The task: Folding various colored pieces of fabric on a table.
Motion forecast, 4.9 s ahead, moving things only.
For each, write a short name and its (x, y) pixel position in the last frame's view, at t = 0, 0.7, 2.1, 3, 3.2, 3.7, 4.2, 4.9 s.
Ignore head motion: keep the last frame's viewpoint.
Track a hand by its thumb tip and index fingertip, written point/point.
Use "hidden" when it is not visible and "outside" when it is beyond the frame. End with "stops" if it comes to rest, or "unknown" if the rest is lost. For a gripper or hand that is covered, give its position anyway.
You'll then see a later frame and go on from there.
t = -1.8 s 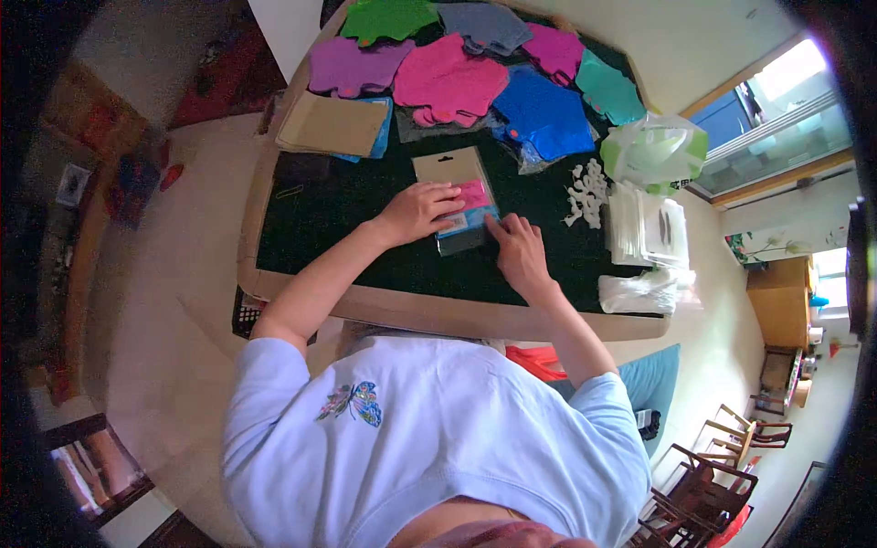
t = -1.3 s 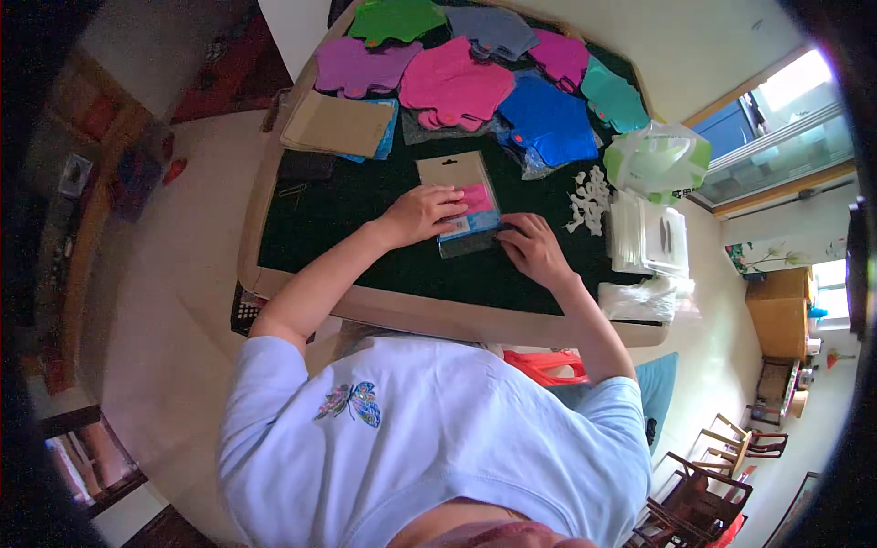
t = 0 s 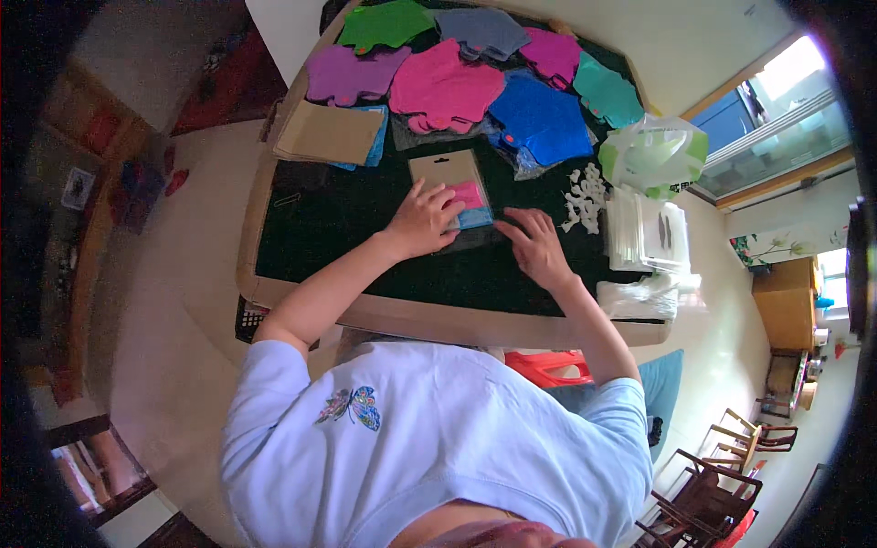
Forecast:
left hand: (453, 233)/(461, 205) (453, 239)/(452, 201) (434, 229)/(426, 223) (434, 229)/(426, 222) (434, 229)/(425, 223) (433, 228)/(425, 222) (431, 229)/(422, 226) (424, 225)/(408, 224)
right hand: (517, 246)/(500, 225) (495, 224)/(494, 218) (493, 219)/(497, 213) (499, 214)/(499, 215) (496, 213)/(501, 213) (496, 213)/(502, 208) (482, 244)/(458, 218) (474, 243)/(444, 218)

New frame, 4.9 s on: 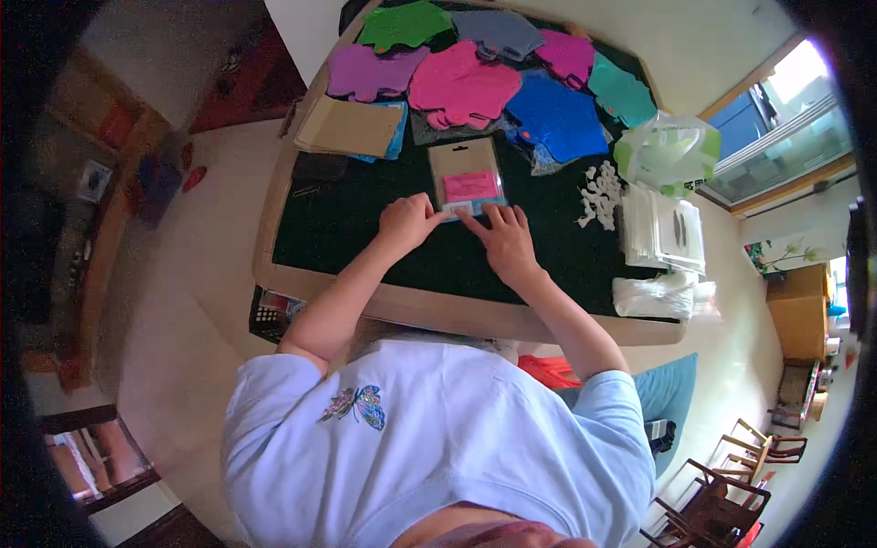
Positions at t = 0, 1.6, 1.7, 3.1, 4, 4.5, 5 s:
clear packet with cardboard backing and folded sheets: (467, 177) (488, 168) (489, 168) (463, 164) (240, 288) hidden hidden
left hand: (441, 218)/(425, 216) (456, 203)/(455, 206) (454, 201)/(457, 205) (450, 202)/(457, 203) (236, 318)/(242, 310) (214, 259)/(220, 257) (383, 95)/(386, 89)
right hand: (491, 235)/(461, 210) (503, 197)/(506, 194) (505, 197)/(507, 194) (507, 191)/(493, 193) (515, 192)/(507, 184) (489, 129)/(489, 124) (462, 113)/(468, 111)

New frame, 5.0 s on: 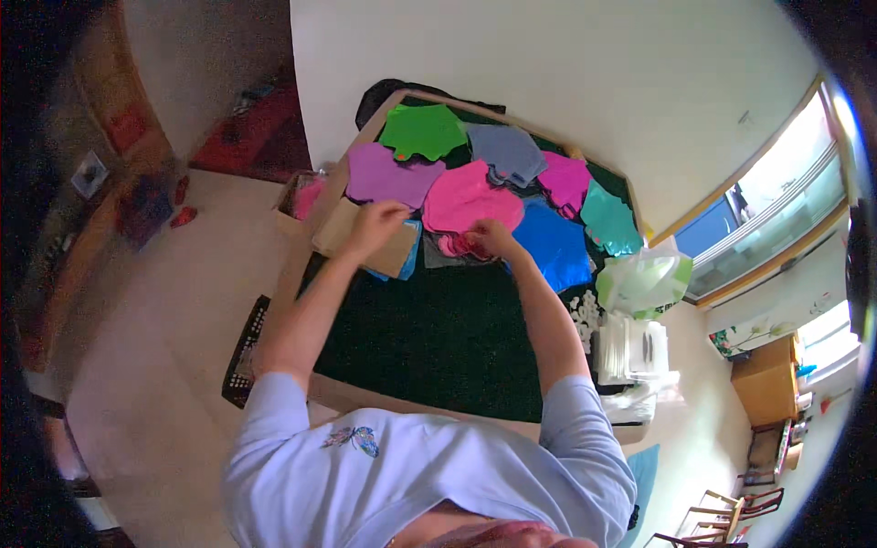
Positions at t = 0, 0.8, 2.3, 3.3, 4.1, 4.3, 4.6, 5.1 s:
pink foil sheet: (473, 204) (466, 206) (457, 346) (460, 337) stops
purple foil sheet: (391, 178) (391, 178) (391, 178) (389, 173) (386, 156) (426, 98) (465, 93) (418, 129)
left hand: (405, 216)/(408, 208) (458, 206)/(448, 201) (450, 338)/(463, 313) (383, 201)/(380, 198) (394, 207)/(397, 193) (400, 206)/(404, 193) (394, 166)/(392, 165) (395, 155)/(395, 154)
right hand: (467, 237)/(472, 235) (479, 206)/(479, 206) (470, 317)/(470, 293) (403, 207)/(391, 198) (400, 125)/(404, 122) (466, 65)/(467, 67) (491, 69)/(492, 68) (410, 151)/(404, 147)

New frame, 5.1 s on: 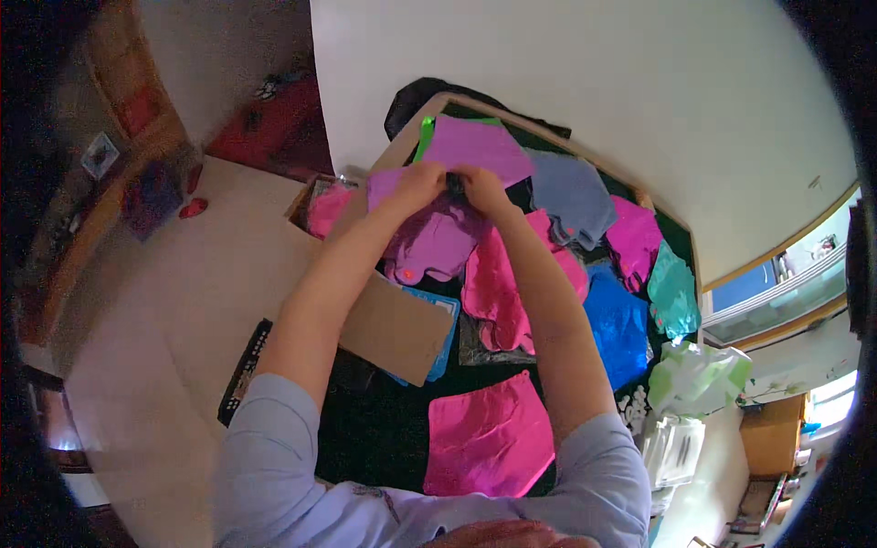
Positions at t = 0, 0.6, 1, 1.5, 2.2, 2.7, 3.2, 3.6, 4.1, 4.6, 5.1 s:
purple foil sheet: (473, 151) (498, 155) (498, 145) (641, 204) (610, 199) (588, 196) (593, 201) (595, 201) (596, 196) hidden hidden
green foil sheet: (426, 136) (426, 136) (467, 148) (639, 135) (662, 178) hidden hidden hidden hidden (658, 136) (722, 256)
gray-blue foil sheet: (571, 195) (571, 195) (571, 195) (571, 195) (571, 195) (571, 195) (571, 195) (571, 195) (598, 228) (664, 194) (722, 254)
left hand: (439, 182)/(439, 179) (465, 170)/(464, 161) (458, 185)/(466, 180) (470, 166)/(471, 163) (489, 195)/(503, 174) (564, 228)/(561, 226) (564, 224)/(560, 221) (564, 219)/(560, 219) (568, 215)/(569, 205) (558, 229)/(566, 211) (559, 233)/(568, 215)
right hand: (460, 179)/(452, 172) (477, 171)/(475, 162) (489, 154)/(488, 152) (697, 152)/(689, 156) (677, 183)/(675, 171) (573, 223)/(565, 211) (577, 223)/(571, 210) (578, 222)/(571, 211) (577, 215)/(576, 207) (693, 162)/(691, 164) (750, 240)/(745, 239)

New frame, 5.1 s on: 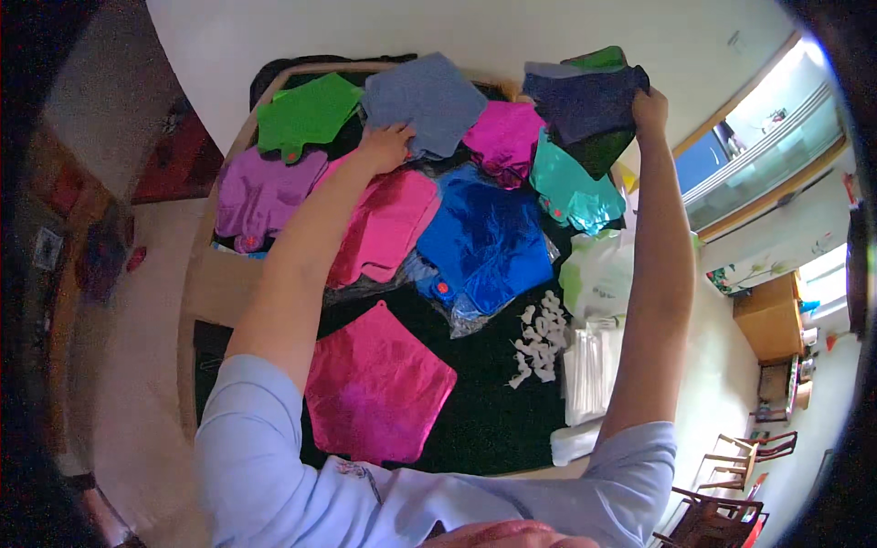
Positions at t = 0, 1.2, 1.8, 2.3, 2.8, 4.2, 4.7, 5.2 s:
purple foil sheet: hidden (521, 136) (525, 137) (529, 122) hidden (580, 170) hidden hidden
green foil sheet: (599, 110) (563, 173) (565, 174) hidden hidden (618, 186) hidden hidden
magenta foil sheet: (503, 137) (503, 137) (503, 167) (506, 147) (572, 93) hidden hidden (718, 118)
teal foil sheet: (575, 188) (575, 188) (575, 188) (575, 188) (575, 188) (583, 211) (669, 155) (697, 171)
left hand: (406, 152)/(412, 131) (487, 159)/(483, 161) (487, 156)/(483, 157) (490, 164)/(496, 149) (485, 172)/(495, 157) (560, 202)/(561, 186) (549, 213)/(552, 193) (552, 215)/(555, 195)
right hand: (636, 86)/(632, 88) (502, 159)/(493, 152) (505, 158)/(499, 152) (519, 125)/(514, 116) (623, 70)/(625, 79) (574, 197)/(564, 186) (692, 139)/(692, 142) (747, 159)/(740, 170)

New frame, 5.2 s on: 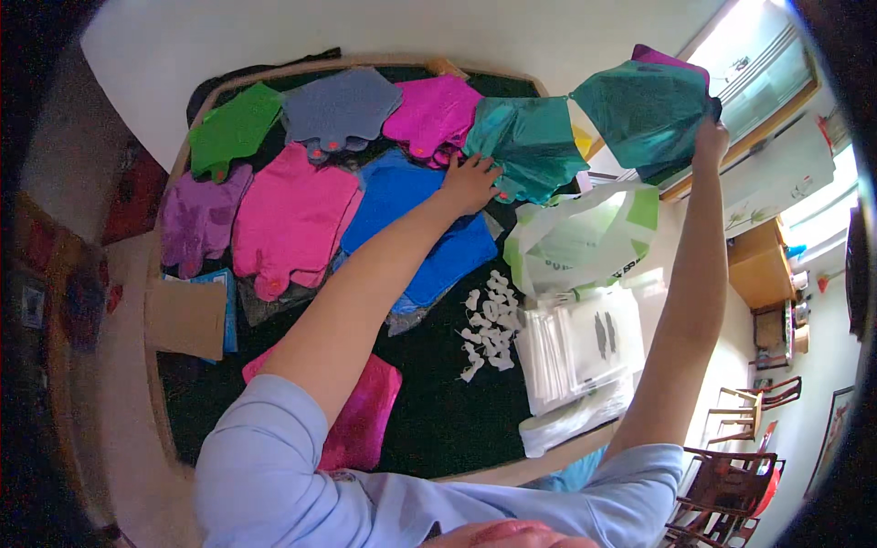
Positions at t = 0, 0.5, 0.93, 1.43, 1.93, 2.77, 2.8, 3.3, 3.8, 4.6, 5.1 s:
purple foil sheet: hidden hidden hidden (445, 111) (415, 217) (415, 196) (414, 194) hidden hidden (318, 380) (332, 384)
green foil sheet: hidden hidden hidden hidden (477, 227) hidden hidden hidden hidden (385, 383) (379, 353)
magenta foil sheet: (669, 62) (675, 102) hidden hidden hidden hidden hidden hidden hidden hidden hidden
teal foil sheet: (643, 115) (649, 134) (675, 140) hidden hidden hidden hidden hidden hidden hidden (250, 364)
blue foil sheet: (443, 248) (443, 248) (443, 248) (443, 248) (443, 248) (407, 243) (408, 242) (438, 193) (561, 80) (323, 426) hidden
left hand: (496, 191)/(498, 169) (475, 185)/(475, 164) (496, 194)/(504, 163) (369, 210)/(375, 191) (372, 268)/(372, 266) (371, 248)/(377, 232) (364, 250)/(372, 232) (390, 267)/(398, 255) (416, 271)/(414, 247) (247, 329)/(261, 312) (271, 351)/(264, 333)
right hand: (709, 102)/(702, 116) (696, 145)/(697, 153) (706, 120)/(708, 118) (462, 157)/(450, 143) (404, 258)/(396, 247) (417, 227)/(413, 209) (418, 220)/(414, 201) (491, 131)/(494, 121) (655, 48)/(648, 43) (338, 442)/(315, 430) (427, 394)/(429, 370)

